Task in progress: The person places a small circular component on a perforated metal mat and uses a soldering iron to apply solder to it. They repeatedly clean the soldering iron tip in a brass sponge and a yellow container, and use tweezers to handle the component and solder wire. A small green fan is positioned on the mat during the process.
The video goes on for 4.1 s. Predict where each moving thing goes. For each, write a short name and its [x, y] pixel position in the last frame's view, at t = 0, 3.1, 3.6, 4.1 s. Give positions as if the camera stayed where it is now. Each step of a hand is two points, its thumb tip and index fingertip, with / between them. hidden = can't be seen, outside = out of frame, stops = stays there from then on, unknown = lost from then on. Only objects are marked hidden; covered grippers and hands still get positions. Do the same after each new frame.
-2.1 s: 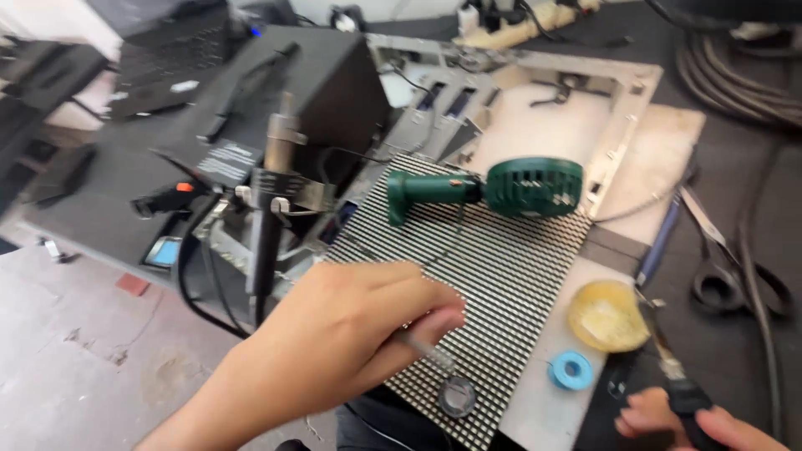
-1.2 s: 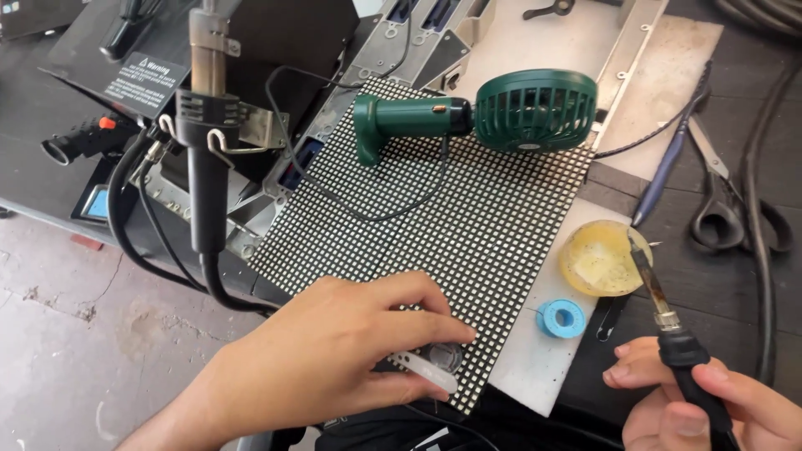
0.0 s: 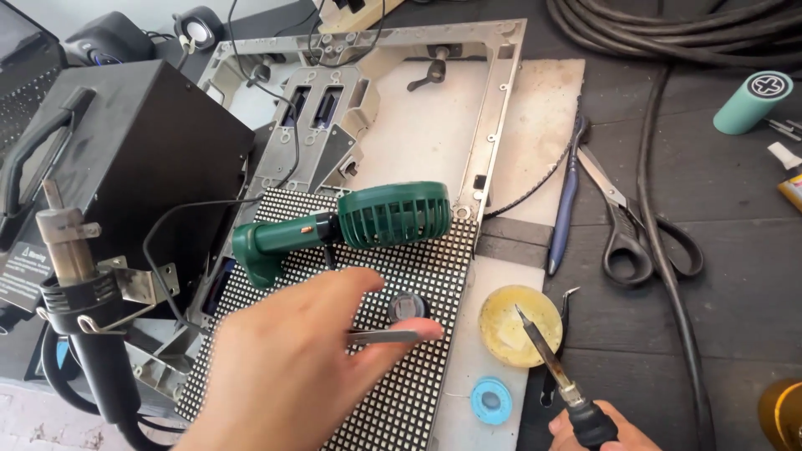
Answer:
green handheld fan: [363, 219] [372, 115] stops
black-handled soldering iron: [588, 418] hidden [584, 390] [567, 388]
curved metal tweezers: [373, 337] [274, 113] [269, 215] [357, 335]
left hand: [435, 335]/[374, 291] [355, 163]/[320, 82] [310, 221]/[301, 224] [412, 370]/[395, 284]

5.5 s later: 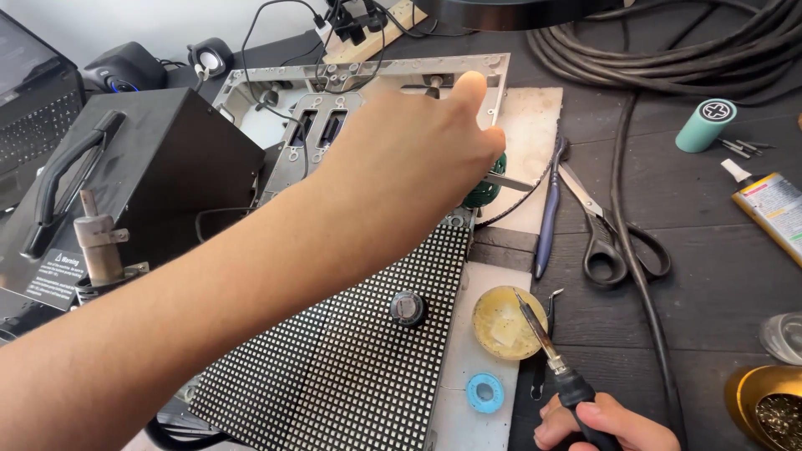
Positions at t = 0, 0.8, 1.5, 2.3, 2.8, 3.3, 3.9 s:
green handheld fan: [484, 185] [453, 171] [431, 161] stops
small round black component: [407, 307] [407, 307] [407, 307] [404, 288] [414, 251] [426, 210] [407, 220]
black-handled soldering iron: [573, 387] [573, 388] [575, 386] [580, 378] [609, 420] [589, 397] [551, 360]
curved metal tweezers: [499, 180] [508, 184] [480, 164] [382, 319] [403, 277] [385, 275] [362, 260]
left hand: [418, 170]/[443, 174] [443, 173]/[456, 184] [456, 170]/[438, 152] [412, 305]/[411, 274] [421, 254]/[434, 233] [432, 248]/[435, 221] [349, 226]/[396, 263]
right hand: [585, 444]/[592, 396] [586, 445]/[591, 396] [589, 444]/[594, 396] [601, 413]/[545, 424] [602, 423]/[599, 418] [570, 427]/[552, 438] [590, 431]/[581, 373]

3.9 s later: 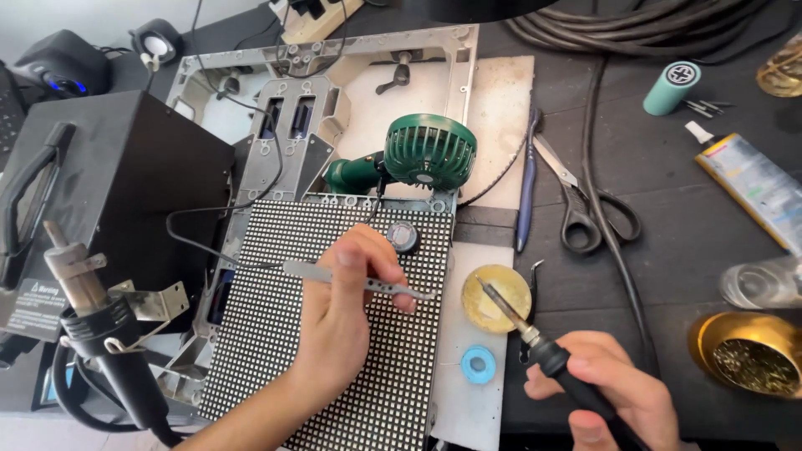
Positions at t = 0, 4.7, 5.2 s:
curved metal tweezers: [363, 282] [390, 226] [427, 224]
left hand: [347, 252]/[395, 278] [414, 217]/[399, 219] [433, 227]/[425, 226]

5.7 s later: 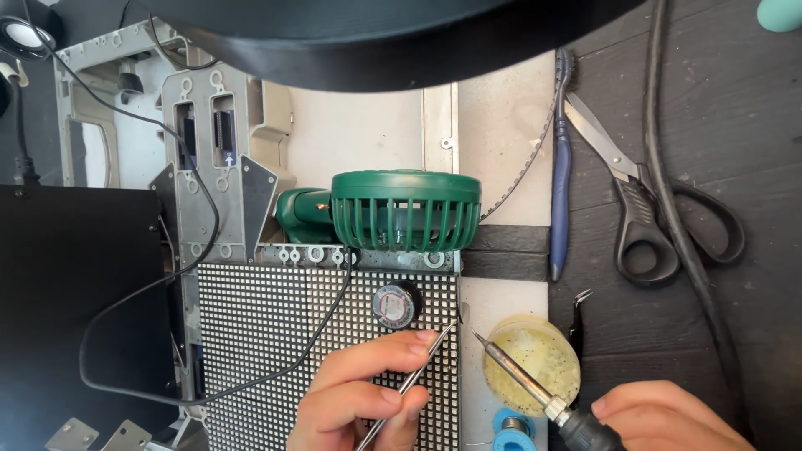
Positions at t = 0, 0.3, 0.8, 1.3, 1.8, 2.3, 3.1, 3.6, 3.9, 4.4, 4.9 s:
black-handled soldering iron: [579, 428] [576, 427] [578, 408] [548, 380] [573, 403] [576, 389] [518, 381] [516, 385] [515, 385] [564, 366] [533, 346]
curved metal tweezers: [406, 386] [410, 389] [383, 395] [351, 417] [351, 421] [347, 415] [373, 445] [379, 447] [381, 446] outside outside
left hand: [413, 396]/[393, 400] [422, 397]/[403, 406] [399, 384]/[378, 397] [389, 389]/[363, 401] [388, 390]/[365, 405] [388, 390]/[357, 404] [426, 433]/[393, 442] [431, 437]/[404, 443] [433, 437]/[407, 439] [411, 437]/[387, 442] [412, 433]/outside
right hand: [648, 437]/[593, 421] outside/[582, 440] [587, 450]/[545, 432] [542, 448]/[537, 414] [556, 442]/[524, 405] [555, 440]/[528, 404] [480, 430]/[502, 425] [494, 432]/[503, 428] [495, 431]/[503, 427] [493, 426]/[540, 407] [490, 406]/[516, 386]

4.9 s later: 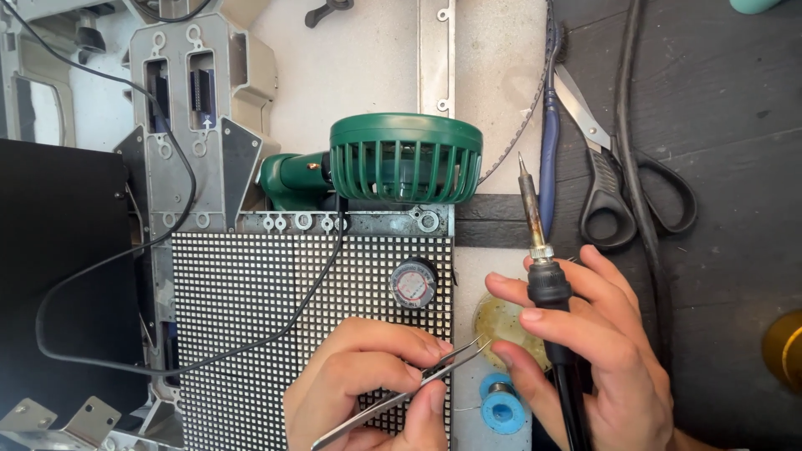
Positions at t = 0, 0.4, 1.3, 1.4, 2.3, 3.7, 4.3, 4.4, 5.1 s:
small round black component: [412, 283] [412, 283] [412, 283] [412, 283] [394, 296] [388, 367] stops
black-handled soldering iron: [548, 283] [560, 283] [565, 266] [563, 267] [584, 348] [483, 372] [484, 375] stops
curved metal tweezers: [399, 397] [389, 400] [375, 400] [374, 405] [335, 323] outside outside outside outside
left hand: [434, 366]/[422, 386] [429, 386]/[406, 387] [413, 385]/[390, 389] [413, 390]/[389, 389] [398, 330]/[363, 323] outside outside [383, 448]/outside [389, 448]/outside
right hand: [503, 348]/[534, 320] [501, 353]/[541, 330] [494, 345]/[542, 306] [496, 349]/[539, 304] [519, 430]/[559, 393] [455, 430]/[468, 419] stops

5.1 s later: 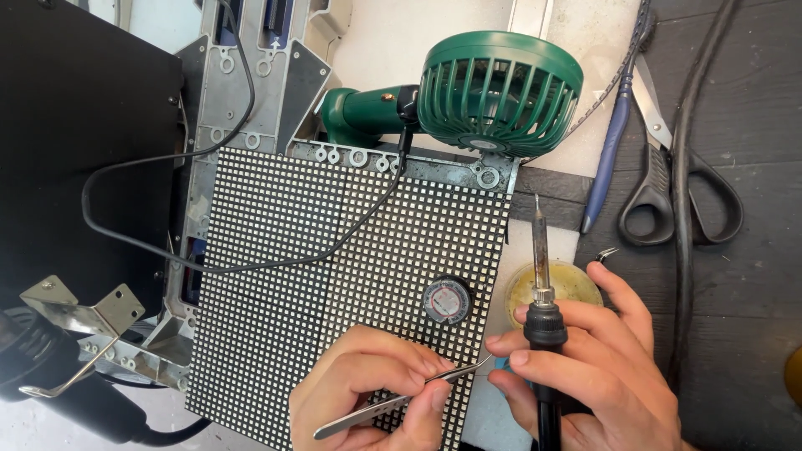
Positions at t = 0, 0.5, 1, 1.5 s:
black-handled soldering iron: [544, 326] [581, 323] [654, 334] [649, 332]
curved metal tweezers: [401, 400] [390, 387] [437, 393] [426, 365]
left hand: [446, 370]/[426, 388] [432, 374]/[405, 382] [481, 369]/[462, 386] [468, 345]/[445, 350]
right hand: [498, 368]/[518, 359] [532, 372]/[562, 365] [648, 408]/[642, 373] [645, 396]/[636, 365]

